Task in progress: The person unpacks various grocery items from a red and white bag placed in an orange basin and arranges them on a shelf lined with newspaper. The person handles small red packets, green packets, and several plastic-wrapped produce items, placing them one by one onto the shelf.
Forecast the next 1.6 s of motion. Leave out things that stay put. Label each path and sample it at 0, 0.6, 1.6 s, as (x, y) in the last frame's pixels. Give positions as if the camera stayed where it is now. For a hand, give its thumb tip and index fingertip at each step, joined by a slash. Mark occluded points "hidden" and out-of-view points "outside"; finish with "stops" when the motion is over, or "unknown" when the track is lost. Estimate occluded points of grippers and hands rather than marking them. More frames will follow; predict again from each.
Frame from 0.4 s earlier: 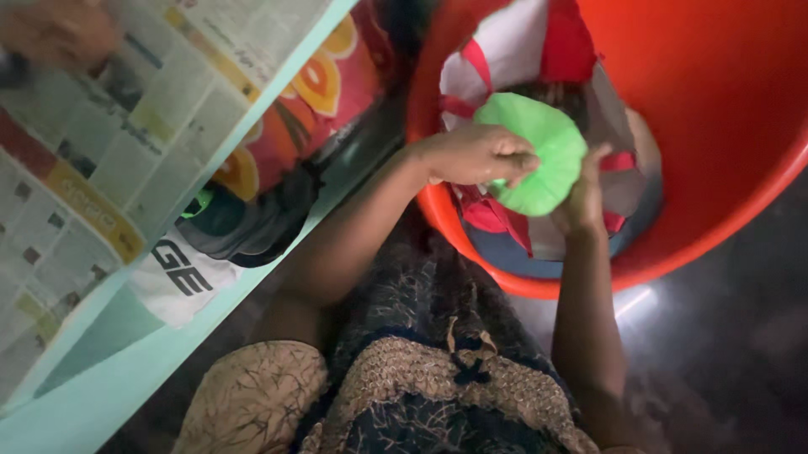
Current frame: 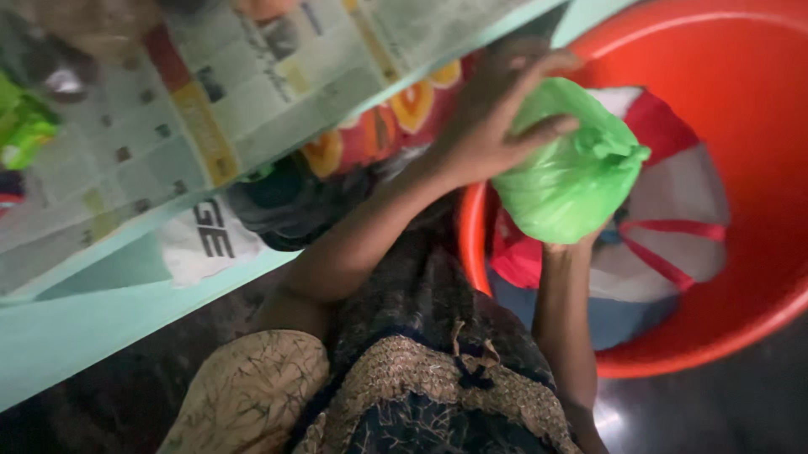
knotted green plastic bag of groceries: (568, 161) (288, 93) outside
left hand: (567, 130)/(566, 71) (221, 54)/(263, 53) outside
right hand: (622, 162)/(582, 127) (308, 91)/(329, 58) outside

